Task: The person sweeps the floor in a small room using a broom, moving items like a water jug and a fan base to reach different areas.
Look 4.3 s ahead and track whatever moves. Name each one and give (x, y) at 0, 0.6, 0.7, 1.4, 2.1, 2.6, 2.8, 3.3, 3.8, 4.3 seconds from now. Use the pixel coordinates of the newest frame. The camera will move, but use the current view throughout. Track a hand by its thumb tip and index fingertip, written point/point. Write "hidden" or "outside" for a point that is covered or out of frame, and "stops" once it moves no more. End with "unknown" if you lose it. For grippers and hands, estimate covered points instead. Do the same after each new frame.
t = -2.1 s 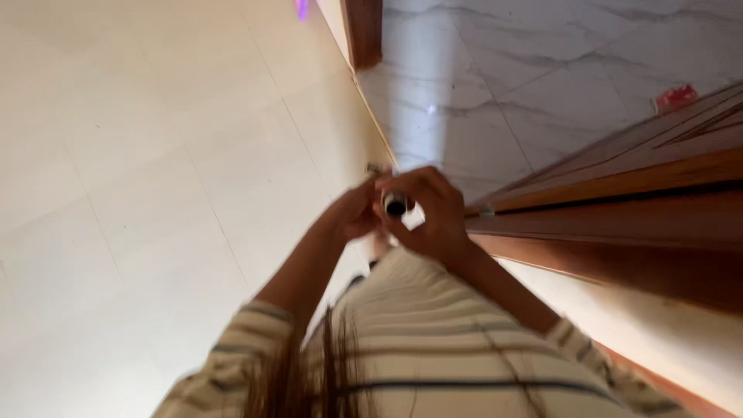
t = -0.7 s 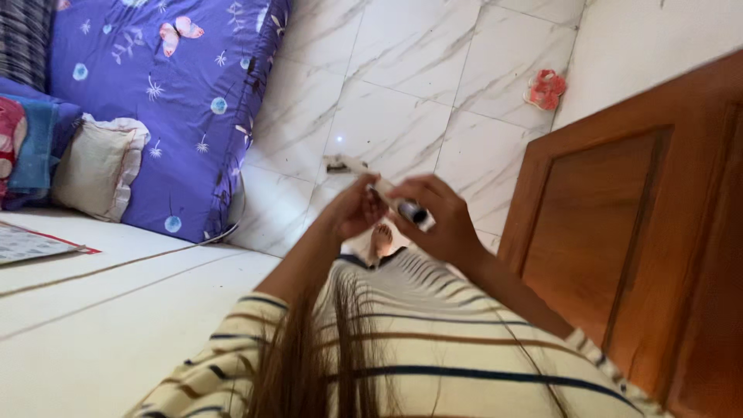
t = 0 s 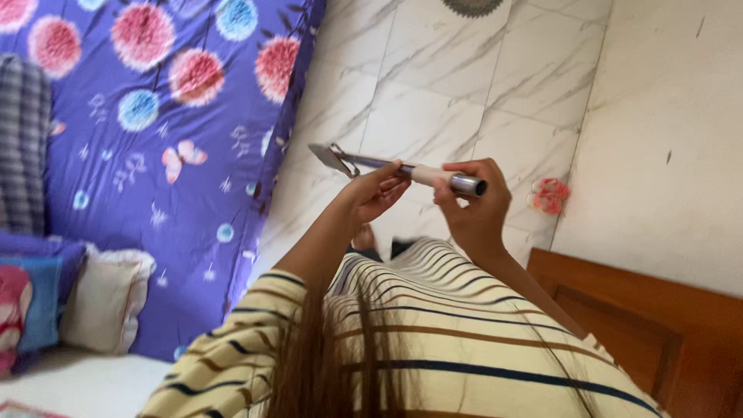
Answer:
beige flat mop with long handle: (401, 171) outside outside outside outside outside outside outside outside outside
left hand: (395, 161)/(400, 170) outside outside outside outside outside outside outside outside outside
right hand: (438, 180)/(448, 171) outside outside outside outside outside outside outside outside outside

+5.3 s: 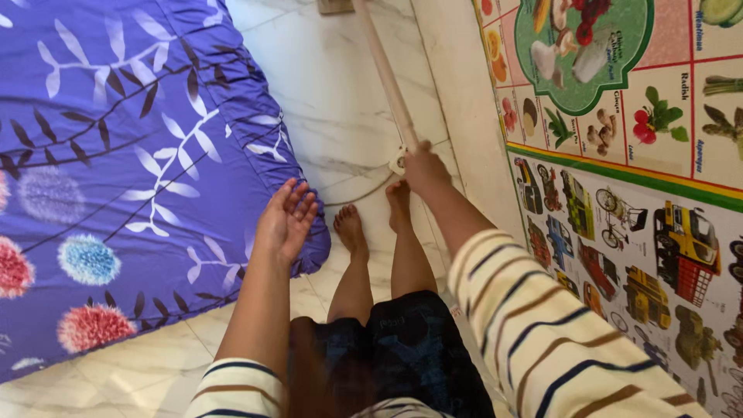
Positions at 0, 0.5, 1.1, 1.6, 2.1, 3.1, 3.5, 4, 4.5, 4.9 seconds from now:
beige flat mop with long handle: (371, 41) (387, 76) (428, 164) (371, 4) (372, 45) outside outside outside outside outside
left hand: (286, 189)/(293, 184) (284, 189)/(291, 183) (305, 159)/(312, 155) (308, 145)/(314, 140) (257, 124)/(264, 116) (122, 30)/(131, 25) (104, 13)/(112, 7) outside outside outside
right hand: (407, 153)/(424, 149) (446, 217)/(458, 219) (500, 300)/(516, 293) (438, 137)/(452, 131) (468, 176)/(485, 171) (371, 95)/(386, 97) (339, 50)/(361, 54) (414, 106)/(429, 101) (370, 14)/(390, 30) outside

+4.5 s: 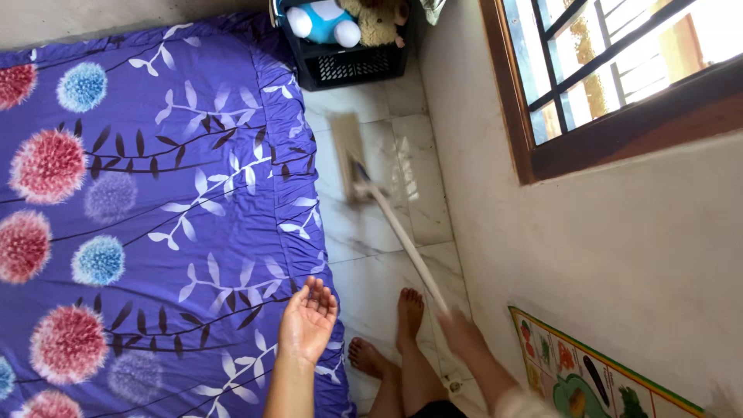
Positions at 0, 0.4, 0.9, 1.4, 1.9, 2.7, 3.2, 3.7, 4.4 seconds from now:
beige flat mop with long handle: (383, 206) (401, 184) (453, 269) (435, 196) (436, 170) (444, 239) (464, 301) (478, 416) outside
left hand: (306, 286)/(312, 281) (318, 278)/(324, 272) (332, 269)/(337, 264) (338, 267)/(344, 262) (319, 272)/(324, 266) (343, 324)/(348, 320) (346, 371)/(351, 365) outside outside
right hand: (441, 315)/(452, 318) (436, 285)/(435, 298) (476, 361)/(484, 372) (466, 295)/(477, 299) (462, 266)/(471, 274) (465, 367)/(476, 369) outside outside outside

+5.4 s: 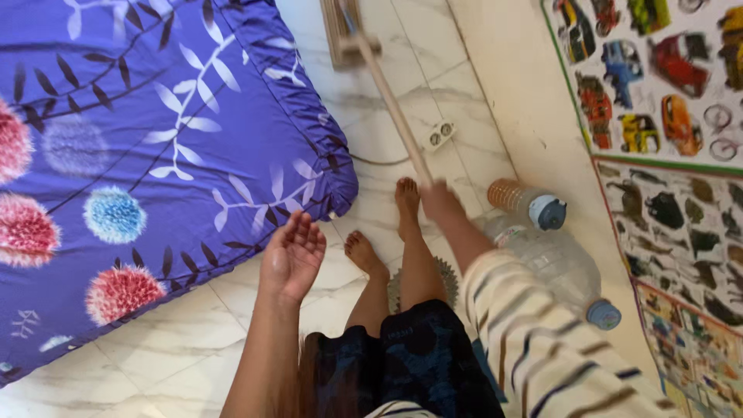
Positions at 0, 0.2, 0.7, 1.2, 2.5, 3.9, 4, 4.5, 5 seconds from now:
beige flat mop with long handle: (376, 72) (391, 102) (408, 73) (442, 99) (542, 147) (475, 297) (475, 318) (472, 314) (443, 245)
white power strip with cord: (438, 136) (438, 136) (438, 136) (438, 136) (438, 136) (438, 136) (438, 136) (438, 136) (452, 109)
left hand: (292, 220)/(300, 213) (285, 226)/(292, 219) (297, 222)/(304, 214) (373, 172)/(379, 163) (438, 137)/(445, 130) (446, 208)/(452, 206) (445, 237)/(450, 235) (405, 256)/(411, 251) (338, 267)/(344, 261)
right hand: (421, 187)/(436, 193) (449, 231)/(462, 235) (459, 190)/(476, 194) (494, 231)/(506, 226) (634, 309)/(635, 282) outside outside outside (455, 384)/(467, 366)

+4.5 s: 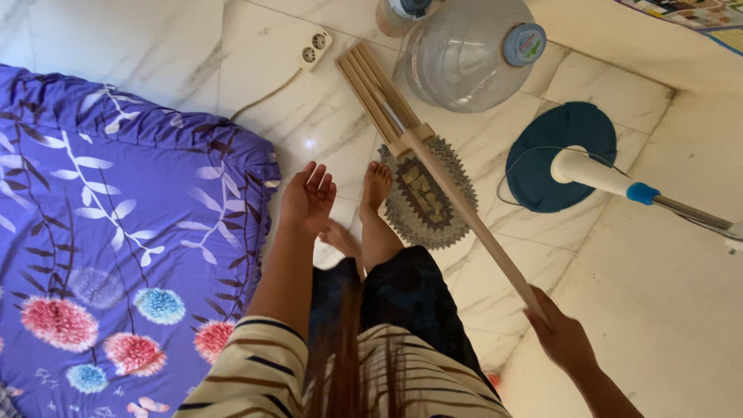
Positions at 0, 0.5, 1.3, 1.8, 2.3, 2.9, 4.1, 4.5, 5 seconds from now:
beige flat mop with long handle: (431, 163) (351, 130) (366, 178) (290, 139) (402, 176) (360, 93) (320, 103) (371, 181) (334, 152)
white power strip with cord: (313, 49) outside (101, 49) stops
left hand: (307, 173)/(315, 164) (266, 229)/(274, 218) (236, 258)/(242, 248) (257, 252)/(264, 240) (312, 246)/(319, 240) (339, 232)/(343, 217) (287, 255)/(286, 241) (342, 280)/(343, 267) (356, 274)/(358, 260)
right hand: (528, 314)/(533, 291) (457, 233)/(463, 209) (464, 286)/(483, 283) (390, 227)/(403, 225) (509, 276)/(513, 277) (467, 192)/(458, 162) (410, 179)/(405, 153) (473, 258)/(464, 231) (446, 199)/(432, 178)

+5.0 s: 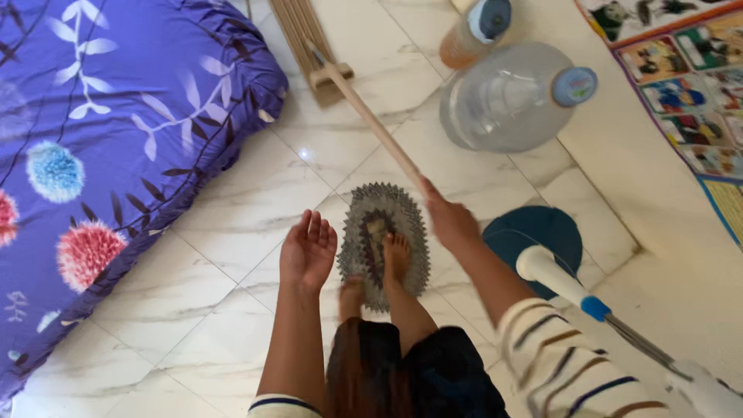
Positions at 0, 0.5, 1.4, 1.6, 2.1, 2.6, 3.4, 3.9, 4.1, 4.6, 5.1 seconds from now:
beige flat mop with long handle: (352, 98) (412, 131) (440, 249) (451, 279) (447, 287) (496, 262) (479, 296) (509, 272) (465, 306) (458, 262) (394, 238)
left hand: (302, 225)/(312, 213) (288, 218)/(306, 206) (330, 235)/(340, 227) (342, 249)/(351, 240) (391, 299)/(398, 293) (375, 297)/(382, 287) (374, 299)/(383, 291) (384, 302)/(393, 291) (378, 313)/(387, 305) (334, 317)/(343, 308) (220, 291)/(235, 283)
right hand: (430, 205)/(427, 179) (467, 265)/(472, 235) (458, 402)/(474, 375) outside/(482, 413) outside/(422, 401) (457, 361)/(474, 348) outside/(445, 403) (463, 370)/(471, 356) outside (409, 372)/(405, 380) (335, 337)/(349, 331)

